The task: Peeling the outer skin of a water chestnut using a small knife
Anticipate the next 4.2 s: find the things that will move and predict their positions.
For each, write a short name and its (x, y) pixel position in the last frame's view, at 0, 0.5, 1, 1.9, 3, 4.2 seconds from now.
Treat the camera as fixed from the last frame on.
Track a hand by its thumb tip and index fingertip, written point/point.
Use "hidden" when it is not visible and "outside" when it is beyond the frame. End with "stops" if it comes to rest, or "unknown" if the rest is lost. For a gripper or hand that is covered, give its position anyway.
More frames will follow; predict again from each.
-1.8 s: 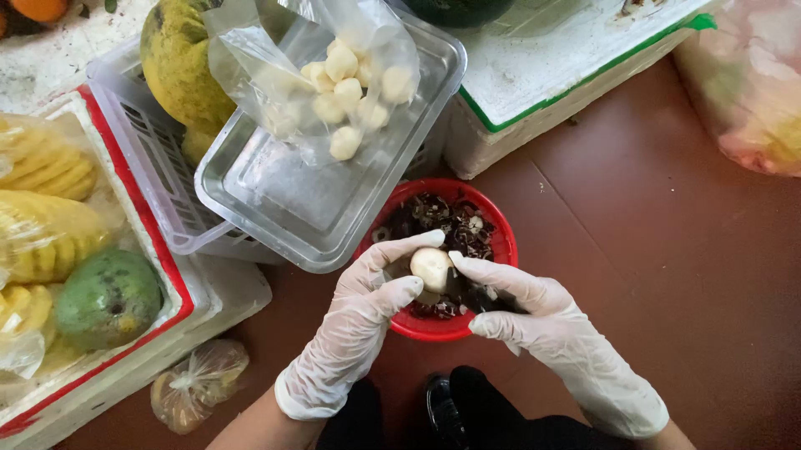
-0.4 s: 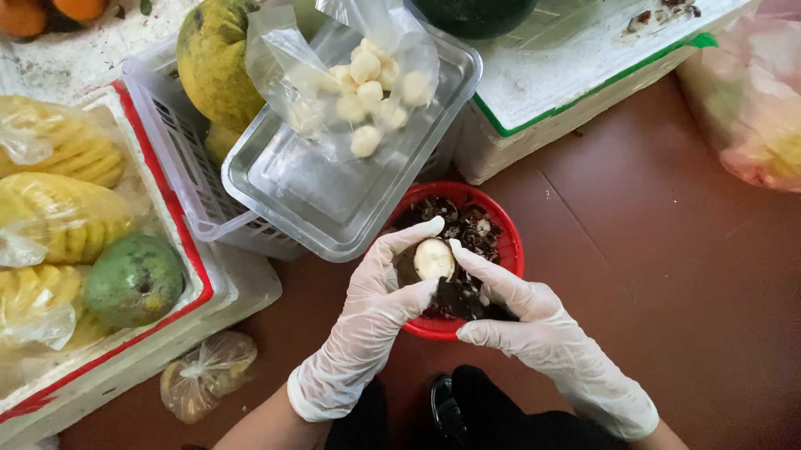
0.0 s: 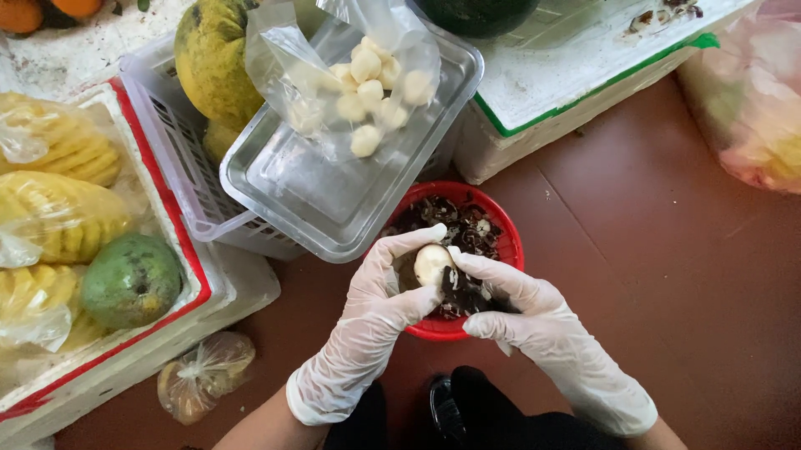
white partly peeled water chestnut: (433, 265) (440, 270) (439, 265) (446, 280) (436, 268) (441, 285)
left hand: (443, 292)/(435, 233) (436, 300)/(453, 241) (440, 285)/(449, 236) (439, 296)/(461, 253) (431, 273)/(446, 246) (430, 284)/(462, 256)
right hand: (469, 331)/(460, 257) (476, 329)/(465, 260) (466, 323)/(464, 249) (482, 320)/(468, 260) (468, 327)/(466, 262) (481, 333)/(452, 274)

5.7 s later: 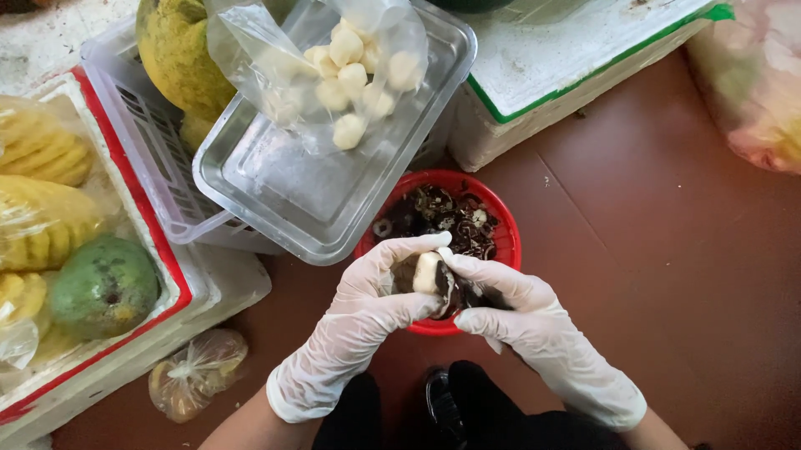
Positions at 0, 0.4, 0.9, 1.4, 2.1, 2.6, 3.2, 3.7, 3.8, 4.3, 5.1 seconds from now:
small dark knife: (483, 300) (484, 306) (485, 301) (486, 304) (498, 317) (490, 306) (497, 319) (491, 307) stops
left hand: (439, 305)/(444, 240) (432, 314)/(455, 243) (435, 273)/(442, 240) (440, 287)/(444, 241) (439, 299)/(453, 243) (440, 290)/(443, 246) (436, 302)/(449, 247) (430, 292)/(445, 241) (434, 293)/(445, 241) (430, 302)/(450, 245) (434, 312)/(453, 240)
right hand: (460, 323)/(452, 258) (472, 327)/(458, 264) (460, 322)/(448, 260) (463, 328)/(453, 259) (479, 315)/(455, 255) (463, 331)/(456, 256) (481, 318)/(452, 268) (462, 330)/(452, 258) (465, 331)/(453, 262) (475, 335)/(459, 270) (472, 330)/(455, 268)

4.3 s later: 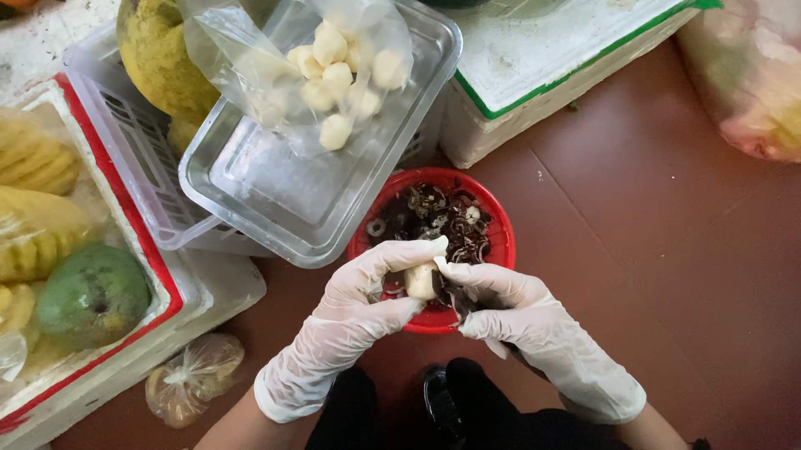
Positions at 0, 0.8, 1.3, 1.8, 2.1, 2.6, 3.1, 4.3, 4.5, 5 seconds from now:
white partly peeled water chestnut: (422, 280) (425, 283) (425, 274) (423, 275) (427, 273) (420, 262) (424, 268) (423, 273) (425, 272) (420, 260)
small dark knife: (476, 307) (480, 306) (476, 316) (480, 306) (504, 326) (483, 312) (475, 307) (476, 301) (478, 315) (511, 319)
left hand: (419, 303)/(437, 244) (421, 313)/(439, 239) (409, 306)/(438, 235) (414, 302)/(442, 243) (427, 305)/(436, 229) (421, 289)/(426, 226) (430, 293)/(431, 241) (431, 305)/(429, 244) (432, 300)/(425, 243) (420, 284)/(422, 221)
right hand: (465, 334)/(448, 269) (462, 330)/(445, 267) (467, 341)/(445, 260) (460, 328)/(446, 265) (496, 310)/(446, 259) (452, 332)/(438, 239) (448, 332)/(443, 257) (453, 323)/(444, 257) (455, 309)/(441, 253) (484, 291)/(473, 221)

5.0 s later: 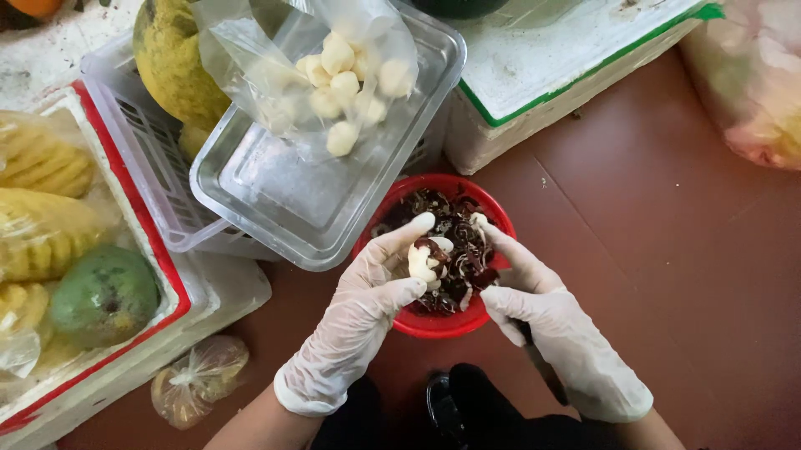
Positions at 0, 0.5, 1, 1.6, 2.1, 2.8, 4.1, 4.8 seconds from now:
white partly peeled water chestnut: (424, 261) (430, 267) (434, 278) (433, 275) (432, 280) (432, 272) (427, 265) (428, 266)
small dark knife: (513, 321) (482, 304) (484, 300) (486, 306) (486, 303) (482, 306) (473, 305) (476, 302)
left hand: (424, 285)/(426, 224) (437, 291)/(437, 234) (437, 305)/(443, 241) (441, 297)/(443, 237) (435, 296)/(446, 244) (450, 281)/(439, 242) (434, 280)/(431, 246) (438, 286)/(434, 259)
right hand: (486, 293)/(477, 224) (464, 323)/(457, 238) (464, 320)/(456, 257) (458, 330)/(449, 247) (465, 324)/(451, 260) (455, 328)/(450, 250) (454, 330)/(446, 254) (455, 317)/(443, 248)

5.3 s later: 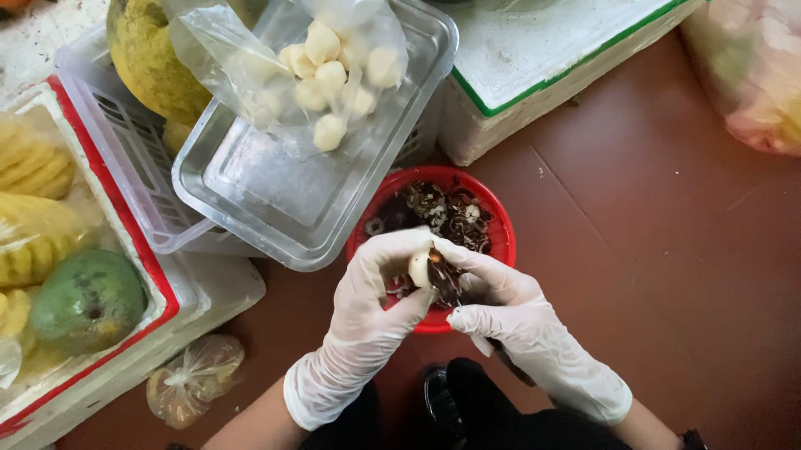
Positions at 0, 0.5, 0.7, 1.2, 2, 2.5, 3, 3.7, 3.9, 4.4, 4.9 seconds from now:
small dark knife: (469, 305) (470, 308) (471, 307) (465, 301) (488, 318) (499, 323) (485, 309) (476, 298) (509, 317) (472, 304) (475, 303)
left hand: (434, 277)/(437, 242) (424, 285)/(428, 233) (427, 285)/(429, 237) (434, 285)/(423, 236) (428, 304)/(427, 250) (424, 312)/(428, 252) (425, 283)/(413, 234) (422, 291)/(413, 239) (428, 286)/(419, 236) (429, 280)/(423, 230) (429, 289)/(426, 234)
right hand: (448, 323)/(440, 241) (448, 332)/(444, 246) (448, 329)/(442, 248) (440, 321)/(435, 242) (477, 310)/(431, 264) (497, 305)/(446, 268) (462, 328)/(453, 238) (446, 321)/(450, 235) (478, 284)/(470, 214) (461, 325)/(440, 239) (457, 328)/(445, 256)

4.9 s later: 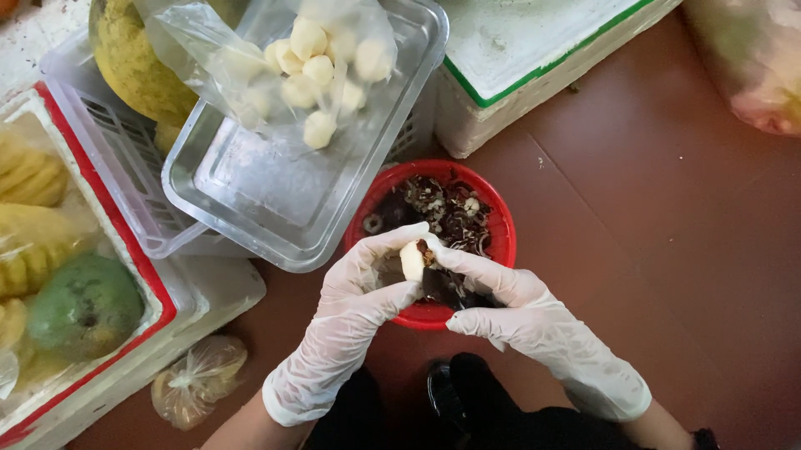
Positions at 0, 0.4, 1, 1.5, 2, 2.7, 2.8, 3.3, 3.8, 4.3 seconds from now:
white partly peeled water chestnut: (416, 260) (417, 262) (417, 268) (417, 279) (414, 283) (402, 315) (400, 318) (410, 323) (412, 310) (420, 317)
small dark knife: (471, 300) (471, 306) (470, 310) (469, 313) (479, 314) (466, 352) (472, 347) (492, 364) (499, 357) (479, 351)
left hand: (422, 287)/(419, 231) (419, 290)/(421, 232) (418, 295)/(426, 242) (425, 308)/(427, 246) (431, 312)/(421, 248) (395, 349)/(417, 280) (394, 353)/(416, 285) (398, 352)/(424, 285) (403, 343)/(428, 277) (407, 341)/(429, 281)
right hand: (453, 326)/(439, 252) (456, 334)/(433, 250) (461, 332)/(437, 256) (457, 338)/(439, 267) (444, 341)/(435, 270) (454, 373)/(431, 283) (452, 383)/(430, 289) (464, 368)/(413, 301) (473, 354)/(471, 242) (463, 385)/(441, 283)

